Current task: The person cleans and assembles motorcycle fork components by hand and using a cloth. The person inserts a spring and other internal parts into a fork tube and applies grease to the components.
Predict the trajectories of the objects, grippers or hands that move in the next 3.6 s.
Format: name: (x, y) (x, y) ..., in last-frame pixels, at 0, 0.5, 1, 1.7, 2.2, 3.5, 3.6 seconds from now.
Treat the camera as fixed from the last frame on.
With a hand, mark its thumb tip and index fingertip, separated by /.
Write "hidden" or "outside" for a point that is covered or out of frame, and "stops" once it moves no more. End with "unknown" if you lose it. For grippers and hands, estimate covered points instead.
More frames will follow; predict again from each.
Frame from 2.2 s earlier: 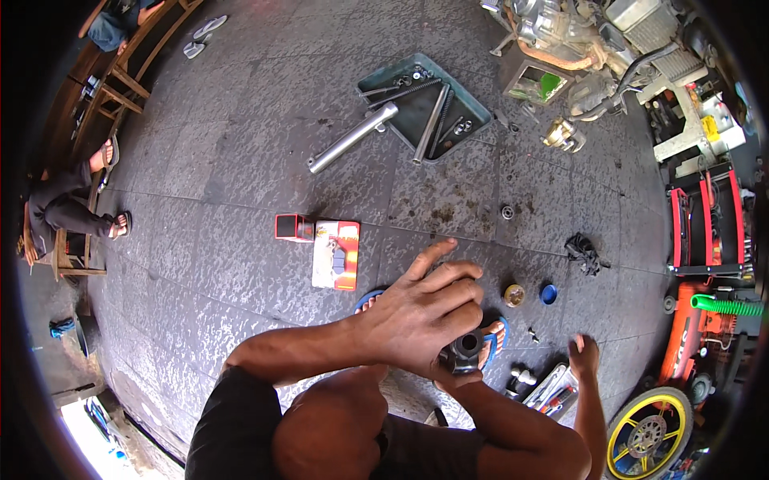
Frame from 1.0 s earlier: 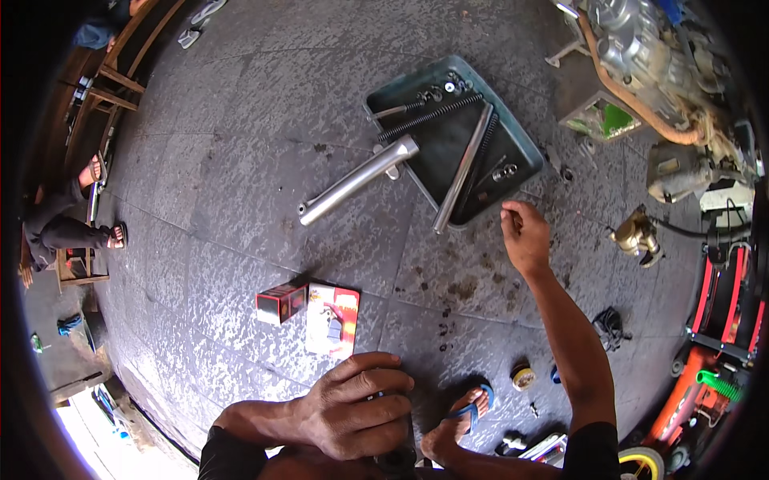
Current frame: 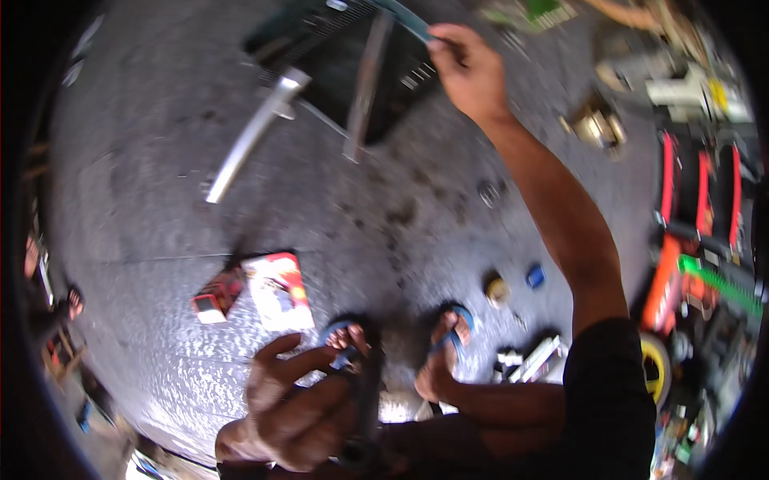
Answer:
black fork outer tube: (358, 414) (406, 469) (413, 476) (422, 478) outside (429, 478) outside
small dark bolt: (518, 319) (518, 319) (504, 366) outside hidden hidden hidden
left hand: (375, 421)/(358, 403) outside/(375, 459) (433, 473)/(417, 473) (440, 479)/(428, 469) outside/(426, 466) outside outside
right hand: (438, 44)/(437, 34) (544, 324)/(545, 316) (518, 300)/(517, 292) outside outside (514, 366)/(529, 361) (504, 357)/(518, 349)

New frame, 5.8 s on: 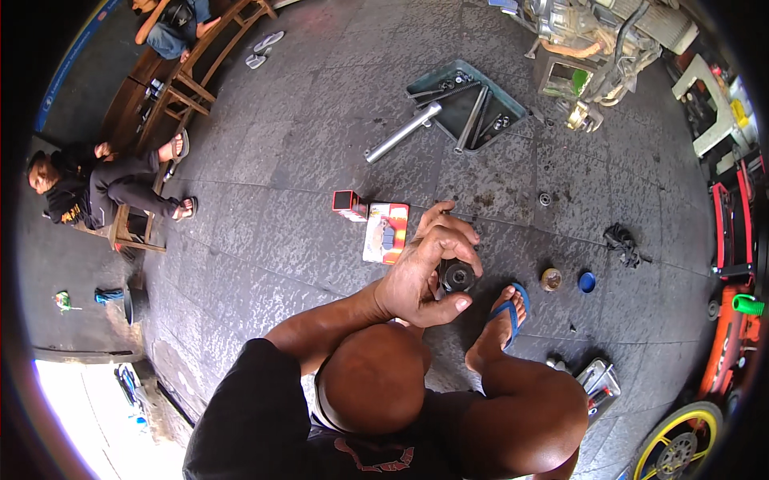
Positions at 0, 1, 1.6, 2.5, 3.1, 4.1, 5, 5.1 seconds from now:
black fork outer tube: (455, 278) (463, 289) hidden hidden (492, 276) hidden hidden hidden
L-shaped steel hex key: hidden (501, 282) (481, 270) (467, 299) (473, 263) (476, 280) stops
left hand: (470, 296)/(470, 249) (481, 313)/(472, 265) (496, 297)/(495, 269) (488, 287)/(492, 271) (490, 282)/(485, 272) (490, 283)/(498, 266) (494, 292)/(506, 281) (499, 295)/(509, 285)
right hand: (570, 390)/(568, 395) (527, 292)/(527, 274) (495, 279)/(487, 250) (467, 302)/(464, 266) (491, 244)/(489, 219) (479, 284)/(473, 238) (479, 296)/(467, 256) (489, 268)/(498, 245)

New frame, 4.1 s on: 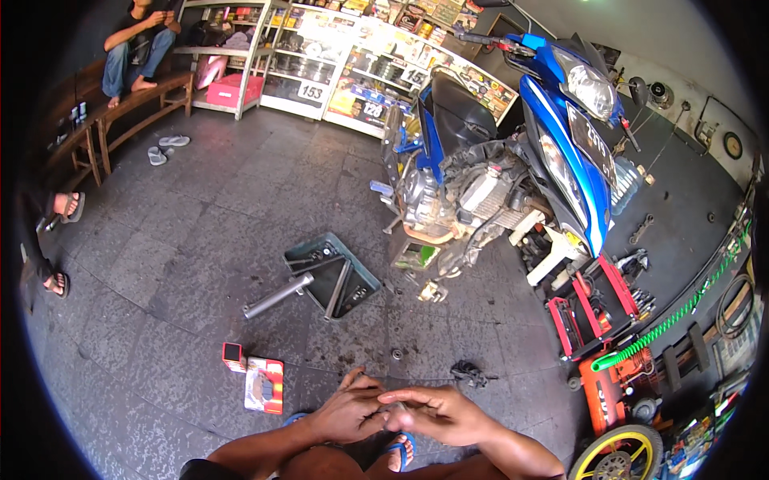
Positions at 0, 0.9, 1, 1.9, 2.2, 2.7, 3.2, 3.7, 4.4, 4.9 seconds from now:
L-shaped steel hex key: (394, 410) (395, 415) (395, 413) (396, 399) (399, 391) (395, 394) (394, 398) (393, 392) stops
right hand: (397, 412)/(386, 388) (402, 417)/(387, 398) (398, 403)/(398, 390) (400, 383)/(403, 381) (413, 375)/(409, 370) (393, 367)/(388, 381) (398, 406)/(383, 389) (403, 378)/(397, 374) (402, 371)/(393, 375) (381, 386)/(390, 377)

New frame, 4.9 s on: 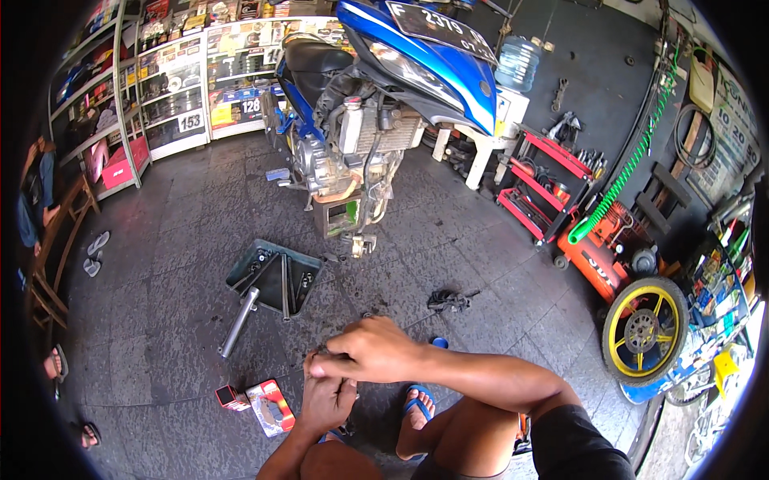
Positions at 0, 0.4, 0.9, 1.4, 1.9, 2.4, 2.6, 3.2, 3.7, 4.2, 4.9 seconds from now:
black fork outer tube: (342, 414) (341, 413) (343, 412) (341, 415) (346, 408) (351, 401) (354, 403) (336, 373) (335, 389) (334, 406) (322, 370)
L-shaped steel hex key: (338, 368) (338, 366) (337, 365) (334, 367) (337, 369) (352, 385) (355, 389) (328, 343) (321, 355) (315, 351) (328, 366)
left hand: (354, 379)/(355, 367) (350, 375)/(350, 371) (351, 377)/(352, 373) (352, 380)/(352, 367) (352, 377)/(352, 373) (369, 398)/(363, 384) (373, 398)/(364, 382) (348, 355)/(341, 340) (349, 365)/(341, 349) (348, 363)/(337, 353) (340, 355)/(339, 351)
right hand: (325, 366)/(336, 352) (331, 353)/(328, 344) (317, 338)/(321, 354) (327, 380)/(323, 371) (334, 356)/(332, 347) (368, 393)/(327, 383) (370, 397)/(330, 391) (318, 348)/(318, 341) (319, 363)/(311, 353) (310, 361)/(312, 352) (370, 233)/(372, 233)

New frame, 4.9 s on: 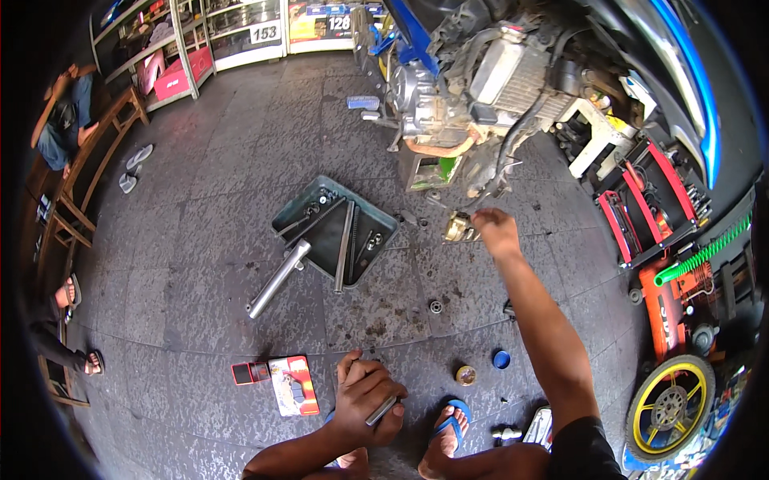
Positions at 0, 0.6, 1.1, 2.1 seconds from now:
black fork outer tube: (373, 414) (376, 394) (385, 393) (389, 417)
L-shaped steel hex key: (382, 410) (393, 381) (405, 370) (332, 363)
left hand: (403, 401)/(402, 391) (399, 382)/(397, 371) (400, 380)/(396, 362) (376, 385)/(376, 374)
right hand: (475, 214)/(476, 213) (463, 214)/(469, 217) (463, 299)/(465, 300) outside

